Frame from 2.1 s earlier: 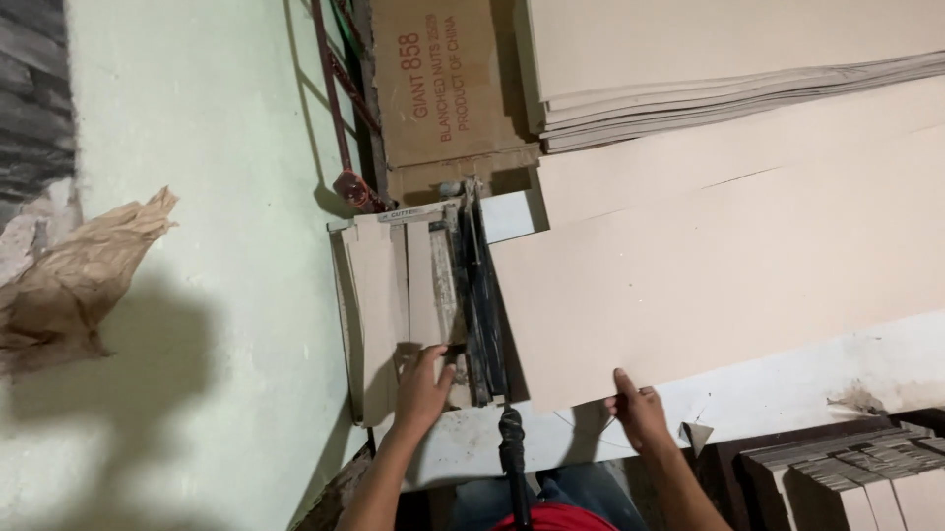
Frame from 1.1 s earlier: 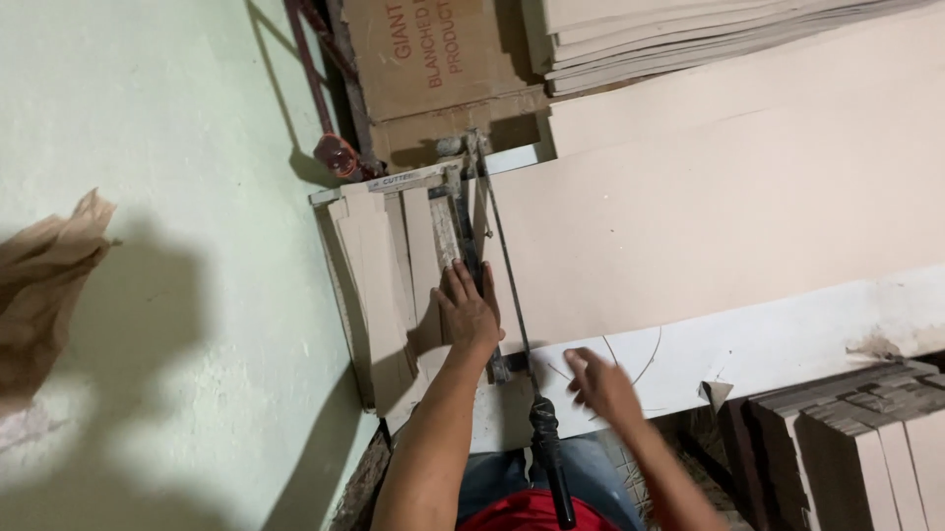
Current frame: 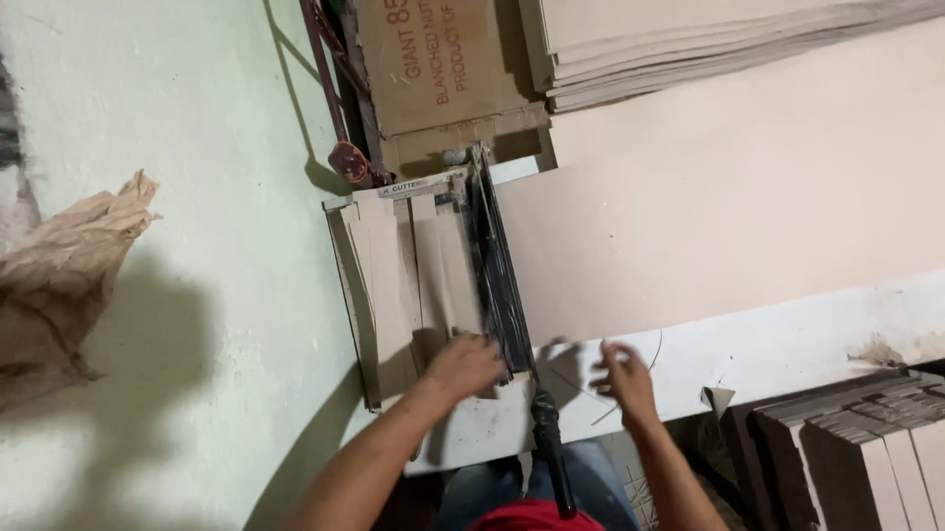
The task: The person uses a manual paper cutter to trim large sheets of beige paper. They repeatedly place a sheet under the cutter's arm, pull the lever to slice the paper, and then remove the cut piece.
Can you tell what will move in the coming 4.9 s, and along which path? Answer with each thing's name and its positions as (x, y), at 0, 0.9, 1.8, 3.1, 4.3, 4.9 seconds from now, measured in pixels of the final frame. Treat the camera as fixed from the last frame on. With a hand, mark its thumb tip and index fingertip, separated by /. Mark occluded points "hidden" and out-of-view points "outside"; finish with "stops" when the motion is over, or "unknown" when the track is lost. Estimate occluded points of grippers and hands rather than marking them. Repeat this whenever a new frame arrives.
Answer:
large beige paper sheet: (723, 224) (723, 224) (723, 224) (723, 224) (754, 232) (727, 231)
paper cutter lever with black handle: (529, 354) (529, 354) (529, 354) (523, 333) (529, 355) (529, 355)
left hand: (479, 378)/(492, 371) (505, 332)/(488, 270) (493, 320)/(504, 324) (499, 333)/(493, 265) (465, 363)/(468, 363) (508, 331)/(488, 275)
right hand: (604, 344)/(608, 353) (566, 362)/(567, 354) (596, 344)/(605, 347) (533, 436)/(547, 381) (642, 322)/(639, 337) (591, 333)/(590, 355)

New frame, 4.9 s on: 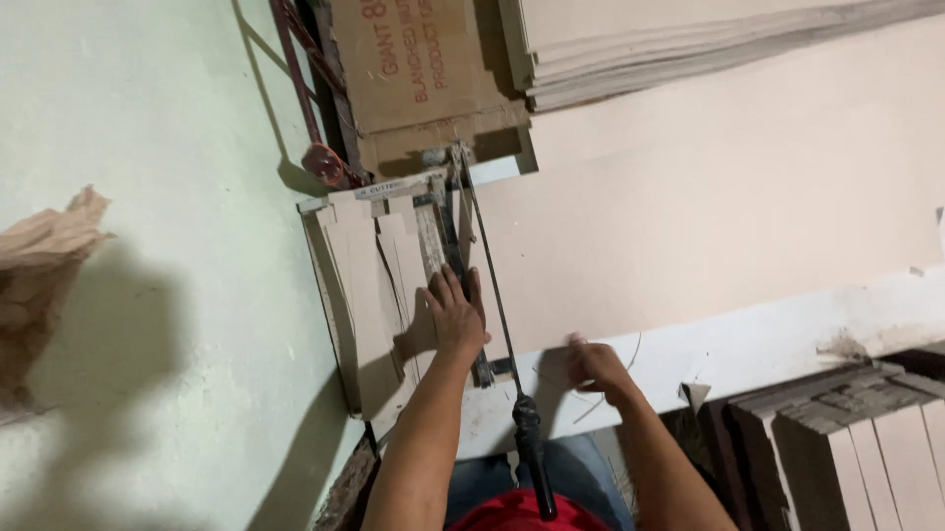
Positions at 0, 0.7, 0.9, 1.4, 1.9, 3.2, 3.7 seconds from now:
large beige paper sheet: (701, 232) (711, 229) (711, 229) (711, 229) (691, 241) (696, 230) (681, 248)
paper cutter lever with black handle: (511, 354) (508, 335) (507, 329) (512, 353) stops
beige paper strip: hidden hidden (482, 271) (455, 289) hidden hidden hidden
left hand: (488, 334)/(468, 278) (490, 337)/(474, 268) (490, 339)/(474, 271) (467, 377)/(486, 370) (478, 331)/(473, 288) (481, 313)/(486, 323) (458, 340)/(458, 327)
right hand: (570, 334)/(570, 355) (518, 430)/(528, 382) (523, 429)/(527, 381) (600, 341)/(607, 345) (590, 346)/(587, 359) (565, 370)/(568, 365) (601, 347)/(604, 365)

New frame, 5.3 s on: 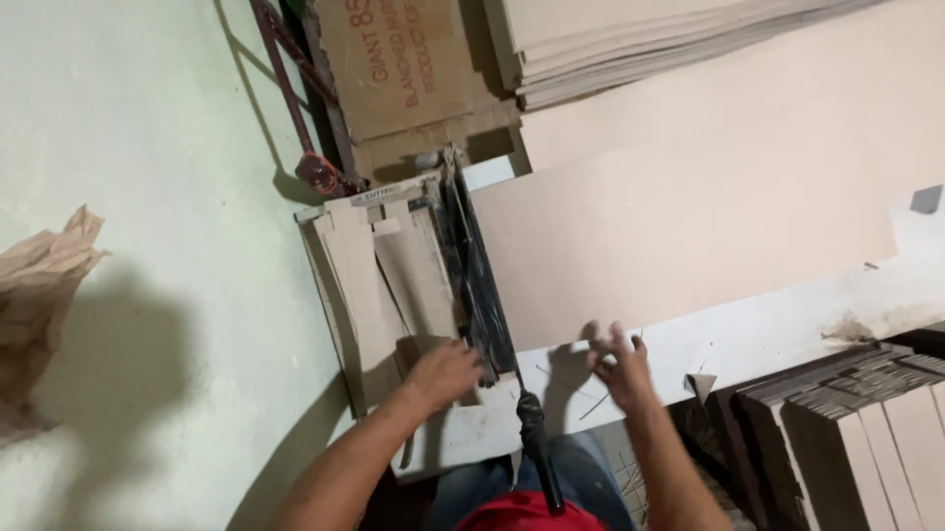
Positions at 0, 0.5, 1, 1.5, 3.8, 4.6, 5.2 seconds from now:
large beige paper sheet: (679, 221) (659, 243) (663, 229) (663, 229) (661, 237) (636, 246) (648, 234)
paper cutter lever with black handle: (515, 354) (515, 354) (511, 345) (512, 344) (516, 359) (516, 359) (511, 332)
left hand: (472, 374)/(467, 377) (492, 331)/(474, 288) (487, 338)/(473, 272) (500, 334)/(497, 280) (488, 366)/(482, 371) (491, 327)/(468, 277) (487, 331)/(474, 265)
right hand: (611, 331)/(631, 340) (581, 335)/(574, 346) (508, 445)/(531, 383) (509, 440)/(538, 383) (612, 324)/(633, 340) (575, 337)/(575, 359) (522, 430)/(530, 381)

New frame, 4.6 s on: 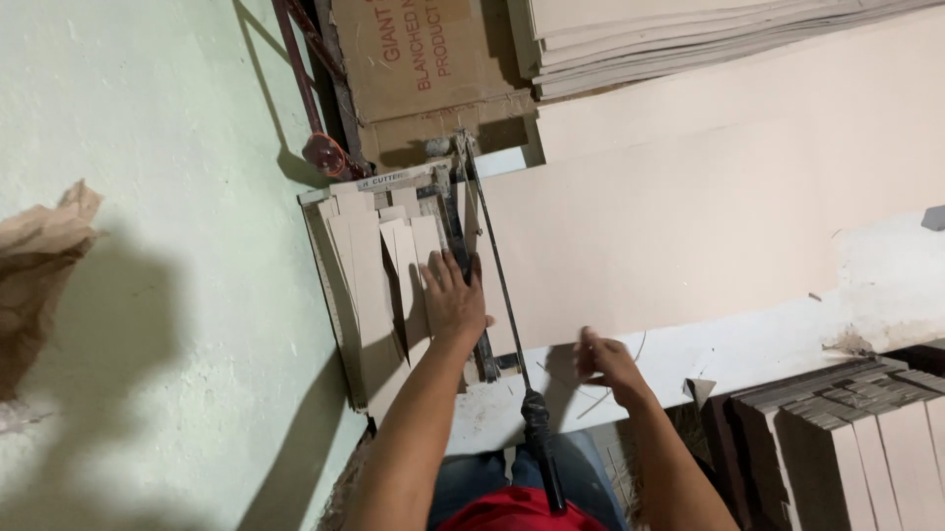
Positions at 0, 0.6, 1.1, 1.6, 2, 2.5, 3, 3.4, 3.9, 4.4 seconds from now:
large beige paper sheet: (650, 240) (663, 228) (663, 228) (663, 227) (642, 249) (651, 240) (651, 240) (651, 240) (789, 306) (842, 366)
paper cutter lever with black handle: (518, 347) (514, 321) (519, 345) (519, 345) (519, 345) (519, 345) (518, 327) (519, 348) stops
beige paper strip: hidden (486, 262) (441, 282) hidden hidden hidden hidden hidden hidden hidden
beige paper strip: hidden hidden hidden hidden hidden hidden (490, 262) (475, 278) hidden hidden
left hand: (495, 315)/(474, 263) (489, 319)/(480, 250) (470, 368)/(477, 364) (451, 292)/(417, 253) (457, 289)/(420, 254) (497, 324)/(476, 261) (500, 322)/(483, 255) (490, 352)/(492, 365) (449, 358)/(467, 328) (473, 437)/(462, 403)
right hand: (579, 329)/(577, 351) (521, 420)/(531, 371) (580, 352)/(577, 352) (629, 315)/(625, 329) (605, 340)/(605, 349) (556, 362)/(558, 358) (525, 424)/(538, 372) (612, 361)/(606, 350) (861, 397)/(857, 392) outside

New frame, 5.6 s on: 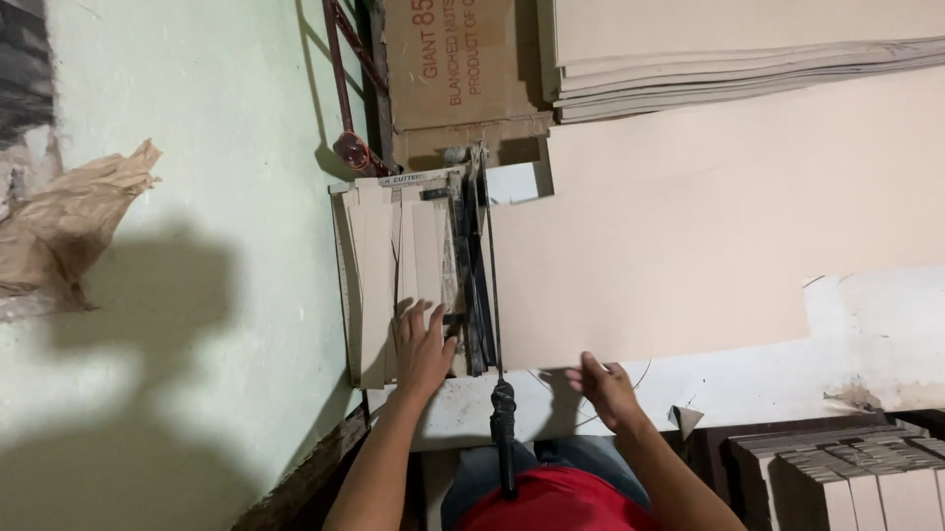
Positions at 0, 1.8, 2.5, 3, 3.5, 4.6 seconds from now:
large beige paper sheet: (647, 270) (614, 247) (594, 251) (594, 251) (615, 253) (601, 254)
left hand: (455, 335)/(442, 303) (441, 358)/(445, 364) (478, 333)/(470, 267) (480, 330)/(478, 266) (445, 380)/(448, 372) (475, 333)/(473, 268)
right hand: (583, 353)/(589, 364) (600, 325)/(599, 340) (512, 356)/(530, 350) (485, 415)/(508, 372) (593, 329)/(614, 343) (480, 420)/(512, 375)

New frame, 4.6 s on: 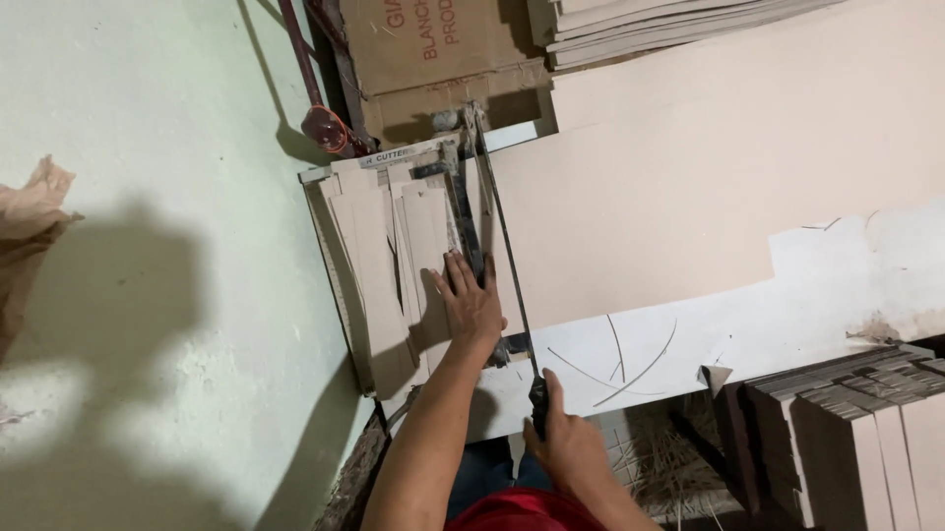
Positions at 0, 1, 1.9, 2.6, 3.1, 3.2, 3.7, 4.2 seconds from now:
large beige paper sheet: (623, 218) (623, 218) (646, 262) (613, 227) (613, 227) (613, 227) (622, 235) (605, 233)
paper cutter lever with black handle: (523, 313) (526, 328) (526, 328) (526, 328) (513, 296) (516, 299) (530, 337) (530, 337)
beige paper strip: hidden hidden hidden hidden (488, 245) (488, 245) (446, 277) hidden
left hand: (496, 324)/(486, 252) (460, 369)/(464, 369) (476, 326)/(477, 309) (493, 322)/(479, 263) (496, 319)/(484, 250) (496, 311)/(482, 247) (489, 365)/(487, 370) (515, 320)/(489, 271)
right hand: (522, 422)/(549, 368) (605, 340)/(623, 335) (645, 362)/(650, 363) (576, 329)/(571, 349) (533, 402)/(541, 357) (528, 404)/(540, 357) (634, 301)/(631, 315) (590, 311)/(580, 331)

